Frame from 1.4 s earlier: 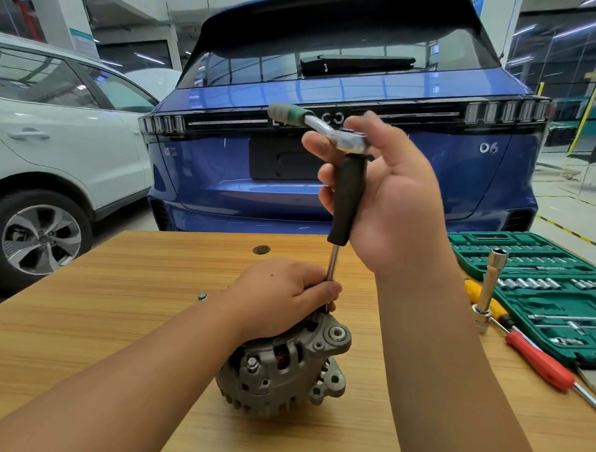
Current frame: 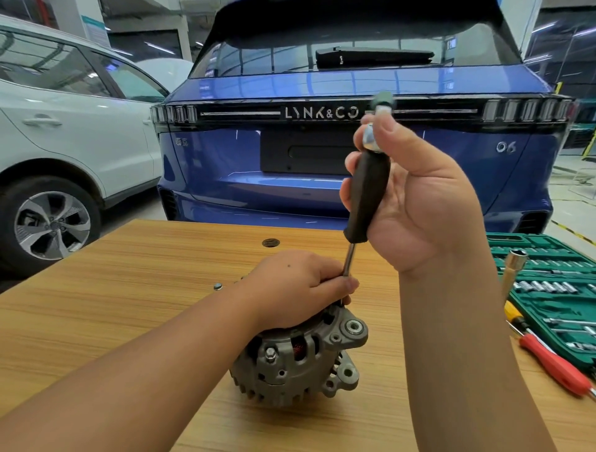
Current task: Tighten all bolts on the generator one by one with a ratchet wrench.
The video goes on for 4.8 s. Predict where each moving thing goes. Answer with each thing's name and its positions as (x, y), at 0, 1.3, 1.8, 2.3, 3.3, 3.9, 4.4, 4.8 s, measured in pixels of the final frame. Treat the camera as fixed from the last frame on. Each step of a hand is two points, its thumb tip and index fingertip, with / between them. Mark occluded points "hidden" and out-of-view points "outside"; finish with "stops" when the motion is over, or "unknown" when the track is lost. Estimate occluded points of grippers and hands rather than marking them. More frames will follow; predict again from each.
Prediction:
green-handled ratchet wrench with black driver extension: (374, 139) (363, 134) (369, 142) (367, 139) (384, 139) (371, 141) (393, 142) (354, 140)
right hand: (376, 123)/(363, 132) (352, 141)/(359, 129) (360, 120)/(346, 114) (385, 125)/(343, 125) (374, 123)/(362, 131) (349, 147)/(344, 127) (354, 135)/(375, 127) (368, 136)/(350, 133)

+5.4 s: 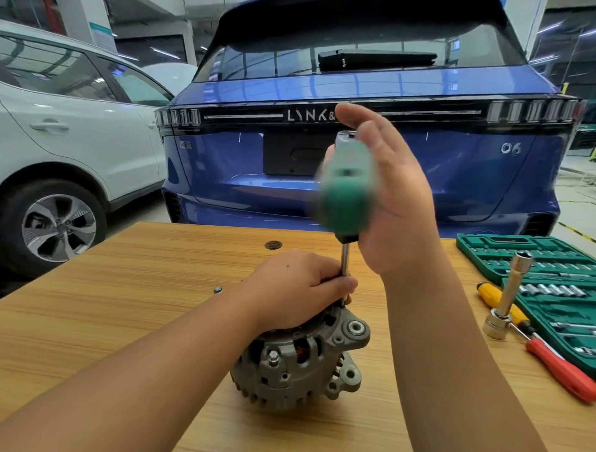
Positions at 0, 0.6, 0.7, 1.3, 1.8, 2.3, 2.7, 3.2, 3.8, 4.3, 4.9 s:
green-handled ratchet wrench with black driver extension: (347, 145) (360, 140) (354, 141) (355, 146) (360, 144) (356, 145) (355, 148) (350, 142) (349, 146) (348, 145) (354, 150)
right hand: (343, 134)/(334, 118) (354, 142)/(346, 132) (336, 151)/(353, 126) (341, 139)/(343, 123) (374, 137)/(365, 127) (354, 174)/(333, 124) (353, 139)/(348, 127) (352, 133)/(338, 134) (359, 138)/(327, 127) (350, 144)/(332, 144) (361, 143)/(327, 126)

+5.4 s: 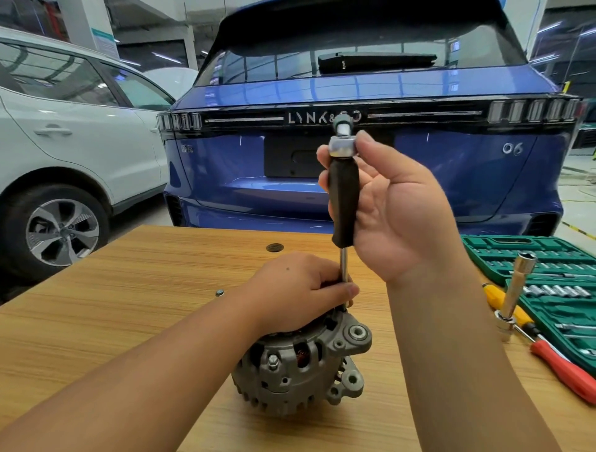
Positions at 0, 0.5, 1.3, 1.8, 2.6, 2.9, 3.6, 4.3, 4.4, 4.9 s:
green-handled ratchet wrench with black driver extension: (343, 147) (355, 149) (354, 148) (346, 153) (352, 151) (341, 159) (348, 148) (367, 152) (351, 153) (377, 151)
right hand: (360, 142)/(326, 148) (341, 167)/(331, 139) (366, 142)/(348, 139) (351, 147)/(324, 119) (354, 145)/(361, 134) (338, 165)/(322, 126) (360, 146)/(335, 151) (349, 165)/(345, 140) (346, 168)/(329, 140) (373, 130)/(363, 139)

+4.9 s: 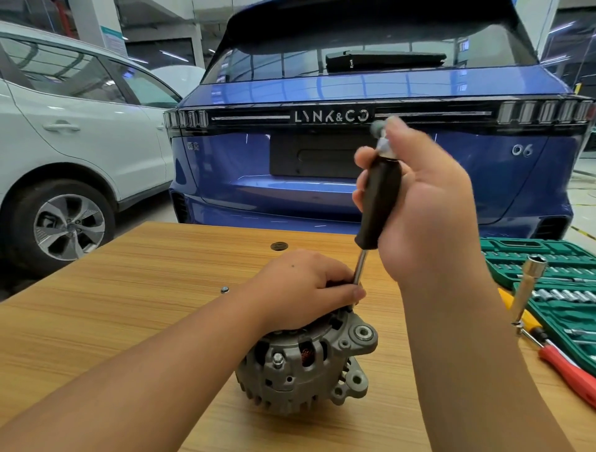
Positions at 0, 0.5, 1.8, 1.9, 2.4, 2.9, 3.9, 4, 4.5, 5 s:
green-handled ratchet wrench with black driver extension: (387, 149) (384, 150) (393, 150) (380, 151) (377, 151) (364, 150) (396, 150) (380, 149) (357, 154) (375, 152)
right hand: (384, 127)/(373, 137) (352, 150)/(355, 131) (363, 161)/(371, 136) (350, 173)/(357, 134) (357, 135)/(355, 133) (360, 148)/(373, 135) (400, 127)/(373, 141) (395, 132)/(361, 141) (349, 169)/(332, 138) (348, 144)/(372, 128)

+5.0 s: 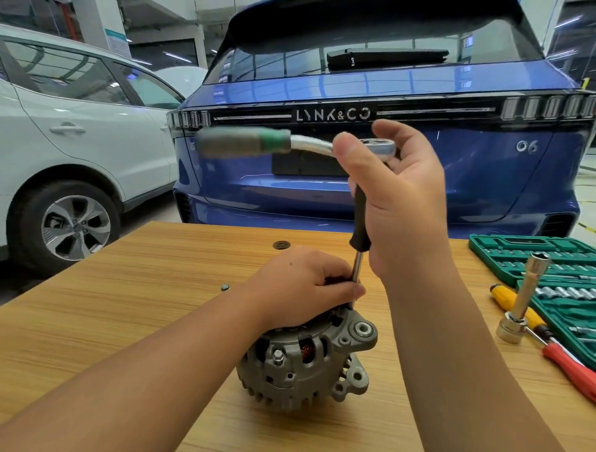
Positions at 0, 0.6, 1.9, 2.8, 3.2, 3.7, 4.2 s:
green-handled ratchet wrench with black driver extension: (372, 149) (370, 149) (361, 152) (387, 152) (354, 154) (359, 150) (361, 152)
right hand: (345, 141)/(370, 125) (344, 150)/(350, 137) (334, 165)/(337, 139) (376, 137)/(353, 149) (370, 147)/(351, 133) (349, 149)/(349, 137) (392, 130)/(337, 138)

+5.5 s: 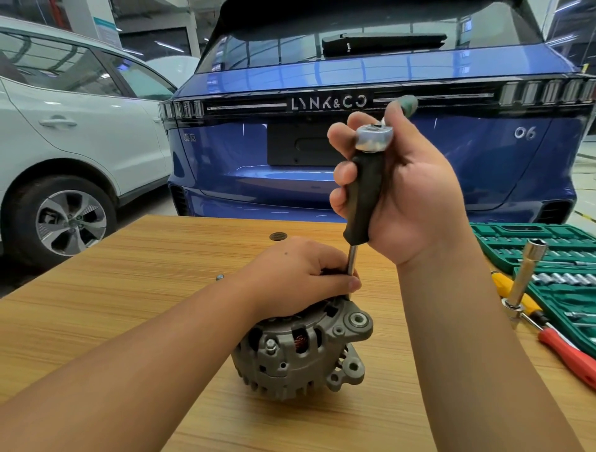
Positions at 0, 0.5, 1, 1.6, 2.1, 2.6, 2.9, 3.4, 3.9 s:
green-handled ratchet wrench with black driver extension: (373, 140) (352, 139) (337, 147) (363, 140) (343, 134) (350, 147) (359, 131) (348, 136) (372, 132)
left hand: (360, 277)/(354, 285) (356, 274)/(354, 284) (355, 271)/(348, 279) (358, 267)/(346, 280) (355, 266)/(347, 278) (358, 273)/(349, 281) (356, 272)/(346, 283) (350, 271)/(346, 275) (351, 270)/(348, 273)
right hand: (383, 109)/(349, 124) (361, 118)/(356, 120) (312, 133)/(298, 153) (354, 136)/(335, 135) (357, 139)/(354, 119) (338, 133)/(326, 119) (335, 140)/(330, 138) (349, 153)/(326, 101) (337, 139)/(339, 146)

